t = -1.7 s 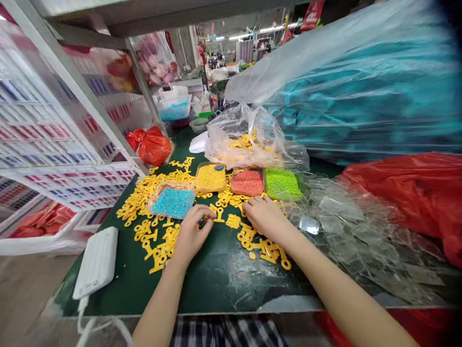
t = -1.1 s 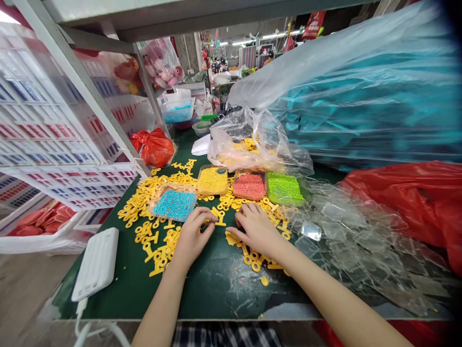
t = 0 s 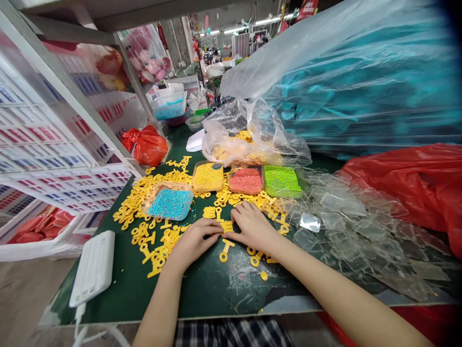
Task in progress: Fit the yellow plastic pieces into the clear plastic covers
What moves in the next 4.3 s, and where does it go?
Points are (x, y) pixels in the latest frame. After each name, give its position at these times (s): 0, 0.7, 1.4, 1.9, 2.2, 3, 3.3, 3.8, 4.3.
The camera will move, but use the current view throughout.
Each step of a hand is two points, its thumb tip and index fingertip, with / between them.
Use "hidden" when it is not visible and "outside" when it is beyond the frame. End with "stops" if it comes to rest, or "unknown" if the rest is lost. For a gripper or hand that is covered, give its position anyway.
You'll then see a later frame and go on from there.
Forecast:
yellow slotted plastic piece with ring handle: (227, 229) (225, 229) (217, 239) (217, 239) (217, 238) stops
left hand: (219, 234)/(226, 235) (214, 238)/(227, 233) (163, 203)/(164, 206) (169, 207)/(168, 209) (210, 218)/(209, 219) (221, 234)/(224, 232) (219, 225)/(221, 228) (220, 223)/(224, 224) (177, 201)/(172, 202)
right hand: (224, 235)/(233, 223) (236, 248)/(236, 244) (225, 248)/(226, 234) (222, 250)/(223, 235) (221, 248)/(222, 234) (216, 248)/(222, 234) (218, 248)/(225, 234) stops

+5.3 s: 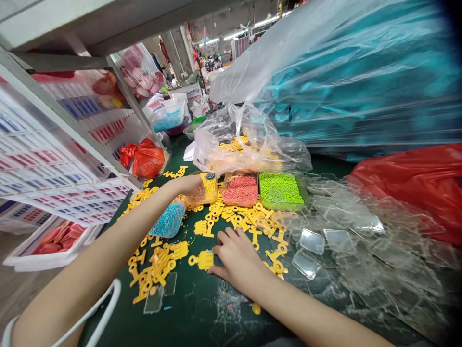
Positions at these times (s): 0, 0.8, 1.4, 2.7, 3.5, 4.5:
left hand: (202, 197)/(200, 199) (209, 257)/(212, 257) (209, 258)/(214, 254) (211, 257)/(217, 251) (210, 257)/(216, 251) (210, 238)/(207, 243)

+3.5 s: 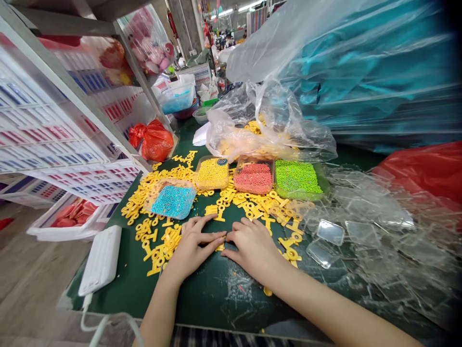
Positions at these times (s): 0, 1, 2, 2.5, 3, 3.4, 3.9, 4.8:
left hand: (221, 240)/(227, 234) (222, 221)/(219, 226) (219, 233)/(214, 236) (223, 234)/(217, 232) (223, 235)/(219, 234) (217, 235)/(214, 231) (220, 233)/(217, 231) (224, 234)/(218, 232)

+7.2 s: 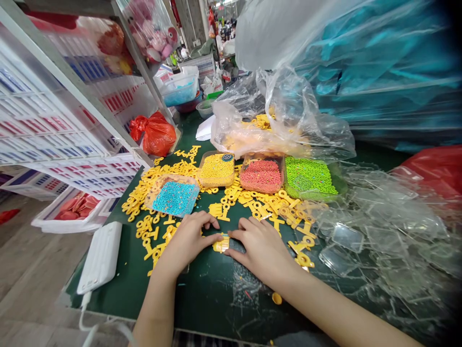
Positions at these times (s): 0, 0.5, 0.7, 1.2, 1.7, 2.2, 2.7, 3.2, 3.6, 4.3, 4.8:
left hand: (222, 237)/(216, 231) (218, 239)/(220, 244) (217, 240)/(218, 246) (215, 223)/(214, 229) (209, 197)/(204, 205) (270, 181)/(262, 185) (267, 183)/(263, 183) (247, 211)/(245, 213) (226, 243)/(225, 245) (222, 243)/(230, 242) (216, 222)/(218, 222)

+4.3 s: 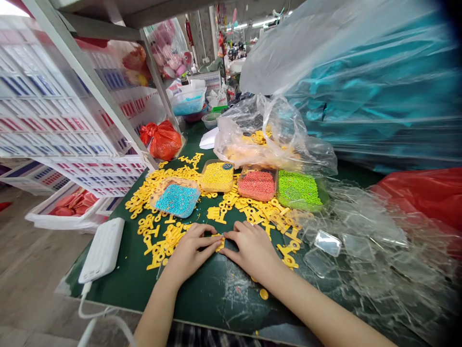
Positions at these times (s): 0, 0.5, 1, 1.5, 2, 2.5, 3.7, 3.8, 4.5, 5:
left hand: (219, 242)/(226, 241) (214, 223)/(216, 223) (218, 223)/(217, 224) (219, 228)/(217, 231) (220, 238)/(218, 242) (215, 231)/(217, 233) (216, 226)/(217, 227) stops
right hand: (222, 249)/(226, 241) (222, 250)/(225, 240) (250, 248)/(246, 241) (249, 240)/(246, 242) (246, 239)/(246, 244) (228, 242)/(230, 245) (241, 239)/(240, 242) (246, 240)/(245, 242) (245, 242)/(245, 246) (220, 244)/(224, 247)

